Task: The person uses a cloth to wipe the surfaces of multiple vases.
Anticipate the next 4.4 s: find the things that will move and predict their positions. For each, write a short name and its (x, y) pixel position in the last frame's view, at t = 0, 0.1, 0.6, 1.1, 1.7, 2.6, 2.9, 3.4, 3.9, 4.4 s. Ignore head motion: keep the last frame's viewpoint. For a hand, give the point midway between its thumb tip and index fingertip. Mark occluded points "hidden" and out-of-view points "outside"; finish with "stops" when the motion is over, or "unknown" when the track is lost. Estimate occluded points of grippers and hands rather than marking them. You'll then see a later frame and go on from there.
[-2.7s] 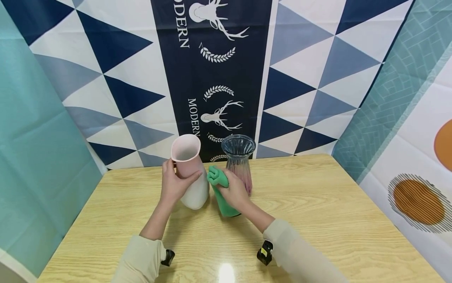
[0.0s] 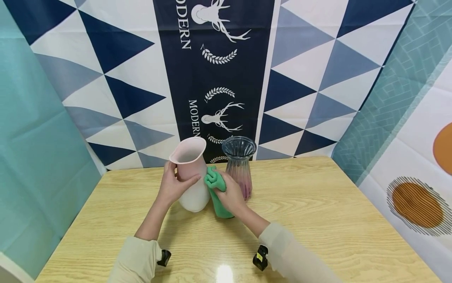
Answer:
green cloth: (217, 189) (218, 191) (219, 197) (217, 185) (217, 175) (213, 173) (215, 178) (217, 187) (219, 194) (220, 197)
right hand: (219, 178) (220, 179) (222, 185) (222, 174) (220, 164) (216, 162) (217, 167) (220, 175) (222, 181) (223, 184)

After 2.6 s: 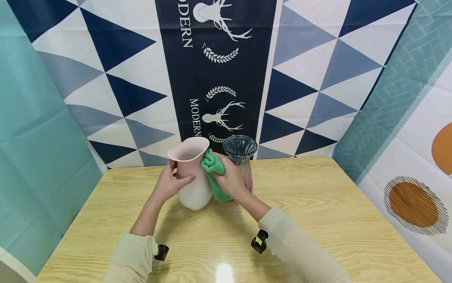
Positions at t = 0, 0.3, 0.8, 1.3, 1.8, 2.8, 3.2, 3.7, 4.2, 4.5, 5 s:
green cloth: (214, 172) (215, 177) (218, 186) (220, 193) (221, 196) (220, 179) (218, 177) (218, 178) (218, 181) (220, 186) (222, 193)
right hand: (217, 161) (218, 166) (221, 174) (223, 180) (224, 183) (224, 167) (222, 166) (221, 167) (221, 170) (222, 174) (224, 181)

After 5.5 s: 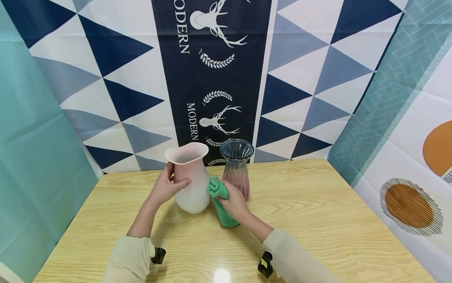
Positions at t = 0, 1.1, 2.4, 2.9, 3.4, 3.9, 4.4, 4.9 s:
green cloth: (220, 200) (246, 197) (268, 185) (263, 182) (258, 178) (253, 180) (252, 183) (253, 192)
left hand: (193, 168) (187, 178) (231, 170) (236, 163) stops
right hand: (222, 187) (247, 184) (273, 171) (267, 168) (262, 164) (259, 165) (257, 170) (258, 180)

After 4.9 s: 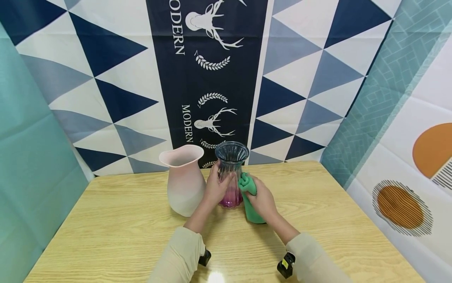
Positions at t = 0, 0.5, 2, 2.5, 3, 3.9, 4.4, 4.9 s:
green cloth: (249, 195) (251, 203) (249, 183) (250, 185) (251, 196) (258, 194) (254, 177) (251, 180)
right hand: (253, 182) (254, 193) (254, 169) (254, 173) (254, 184) (260, 181) (258, 164) (255, 167)

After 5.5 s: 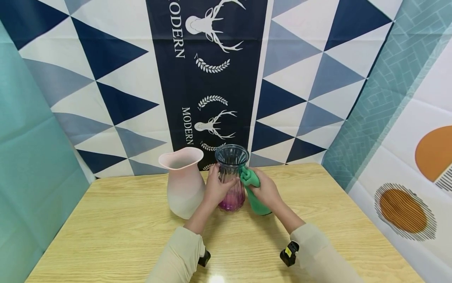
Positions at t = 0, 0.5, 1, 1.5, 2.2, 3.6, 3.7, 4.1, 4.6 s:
green cloth: (251, 188) (253, 196) (254, 202) (254, 202) (254, 203) (251, 182) (251, 182) (250, 185) (250, 192)
right hand: (255, 176) (255, 185) (256, 191) (255, 193) (255, 194) (254, 167) (254, 168) (253, 171) (254, 180)

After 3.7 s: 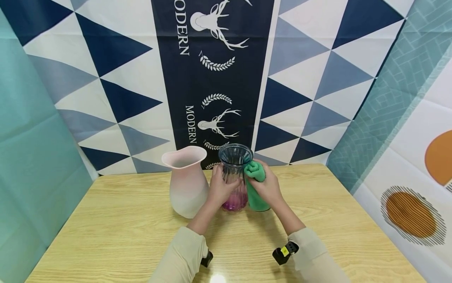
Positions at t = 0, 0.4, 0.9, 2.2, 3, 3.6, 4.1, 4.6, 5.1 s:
green cloth: (255, 182) (254, 185) (253, 192) (257, 188) (256, 177) (255, 179) (253, 183) (254, 187) (256, 195)
right hand: (257, 168) (257, 172) (257, 180) (261, 176) (261, 165) (259, 166) (257, 171) (256, 175) (258, 183)

